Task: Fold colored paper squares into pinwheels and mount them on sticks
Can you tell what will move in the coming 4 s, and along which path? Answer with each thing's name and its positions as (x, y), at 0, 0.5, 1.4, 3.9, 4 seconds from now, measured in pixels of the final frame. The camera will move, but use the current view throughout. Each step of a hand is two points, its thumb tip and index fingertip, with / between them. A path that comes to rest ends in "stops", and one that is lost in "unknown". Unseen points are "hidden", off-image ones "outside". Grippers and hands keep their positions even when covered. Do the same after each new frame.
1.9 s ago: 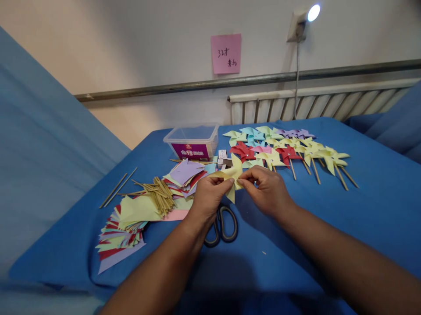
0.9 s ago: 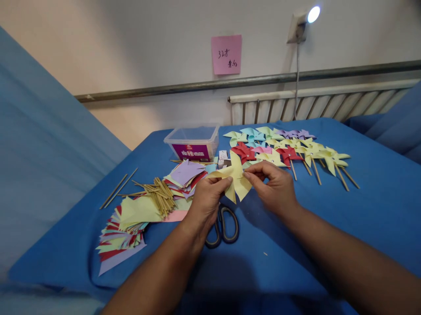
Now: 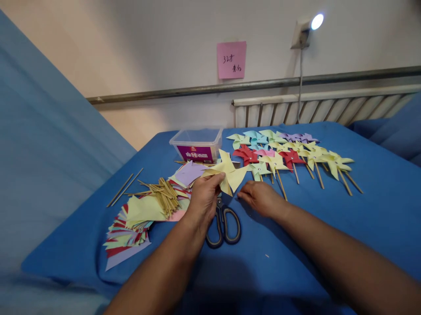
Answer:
yellow paper pinwheel: (226, 173) (230, 174) (238, 176) stops
left hand: (227, 173)/(225, 171) (232, 175)/(231, 171) (240, 181)/(238, 178) unknown
right hand: (240, 194)/(243, 200) (241, 186)/(238, 185) (245, 178)/(247, 180) (242, 183)/(242, 184) (243, 182)/(244, 178)

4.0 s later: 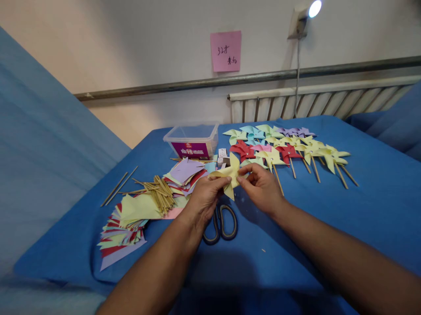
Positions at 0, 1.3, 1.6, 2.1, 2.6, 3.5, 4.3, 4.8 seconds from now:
yellow paper pinwheel: (232, 174) (234, 175) (223, 172) (225, 171) (225, 171) (234, 175) stops
left hand: (234, 179)/(229, 179) (234, 179)/(230, 175) (225, 173)/(221, 169) (227, 174)/(222, 172) (225, 174)/(220, 171) (237, 180)/(230, 178) stops
right hand: (239, 179)/(239, 174) (236, 178)/(237, 177) (236, 191)/(235, 192) (238, 195)/(236, 197) (231, 197)/(231, 200) (238, 179)/(237, 182) (236, 179)/(240, 164) (235, 179)/(235, 177)

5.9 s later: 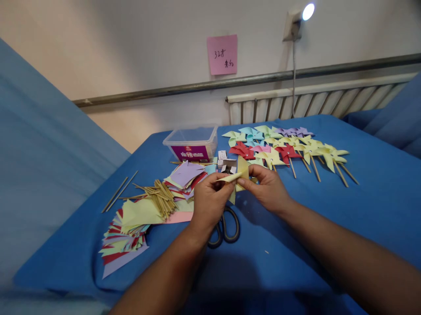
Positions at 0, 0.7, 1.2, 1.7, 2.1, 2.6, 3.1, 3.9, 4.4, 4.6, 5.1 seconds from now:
yellow paper pinwheel: (239, 175) (238, 175) (238, 175) (238, 175) (239, 176) (240, 177) (239, 174) (236, 176) (244, 167) (238, 169) (226, 169)
left hand: (238, 181)/(234, 179) (236, 180)/(235, 178) (235, 179)/(236, 177) (236, 180)/(235, 177) (238, 180)/(236, 178) (238, 181)/(236, 178) (240, 181)/(235, 178) (240, 181)/(232, 174) (233, 179)/(225, 171) (239, 182)/(238, 173) (233, 176)/(232, 169)
right hand: (238, 180)/(240, 179) (237, 180)/(239, 180) (237, 180)/(239, 180) (237, 181)/(239, 180) (237, 182)/(239, 179) (238, 180)/(241, 181) (237, 179)/(237, 179) (236, 179)/(236, 179) (247, 169)/(247, 171) (244, 174)/(242, 175) (232, 191)/(227, 173)

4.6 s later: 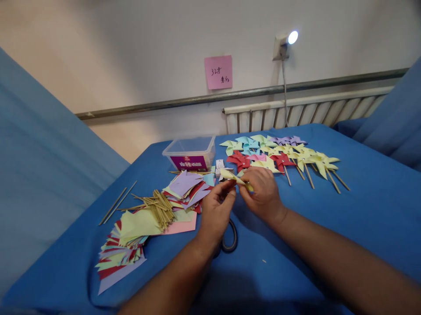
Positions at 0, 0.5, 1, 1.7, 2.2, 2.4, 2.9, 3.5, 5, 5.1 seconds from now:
yellow paper pinwheel: (236, 179) (224, 179) (216, 177) (208, 175) (191, 170) (171, 167) (169, 169) (141, 169) (199, 172) (202, 172)
thin wooden stick: hidden hidden hidden hidden hidden hidden (200, 175) (175, 201) (220, 192) (222, 194)
left hand: (237, 191)/(235, 182) (231, 186)/(230, 179) (219, 179)/(217, 181) (210, 177)/(208, 178) (193, 173)/(191, 175) (174, 171)/(171, 177) (170, 172)/(169, 176) (143, 174)/(147, 174) (201, 175)/(200, 173) (203, 175)/(203, 174)
right hand: (242, 183)/(240, 184) (230, 200)/(225, 183) (239, 190)/(234, 181) (225, 180)/(224, 180) (224, 183)/(223, 183) (221, 187)/(218, 187) (213, 177)/(210, 175) (176, 205)/(175, 199) (229, 184)/(233, 188) (233, 178)/(236, 183)

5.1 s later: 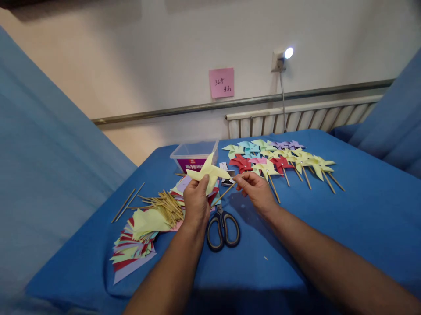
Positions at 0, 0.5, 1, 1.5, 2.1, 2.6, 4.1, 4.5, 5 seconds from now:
yellow paper pinwheel: (209, 172) (220, 177) (225, 179) stops
thin wooden stick: (227, 192) (234, 206) (235, 210) (234, 211) (235, 211) (237, 210) stops
left hand: (210, 174)/(209, 174) (222, 180)/(220, 180) (228, 182)/(223, 180) (229, 183)/(224, 181) stops
right hand: (237, 177)/(239, 182) (229, 187)/(231, 189) (228, 188)/(230, 194) (227, 189)/(231, 195) stops

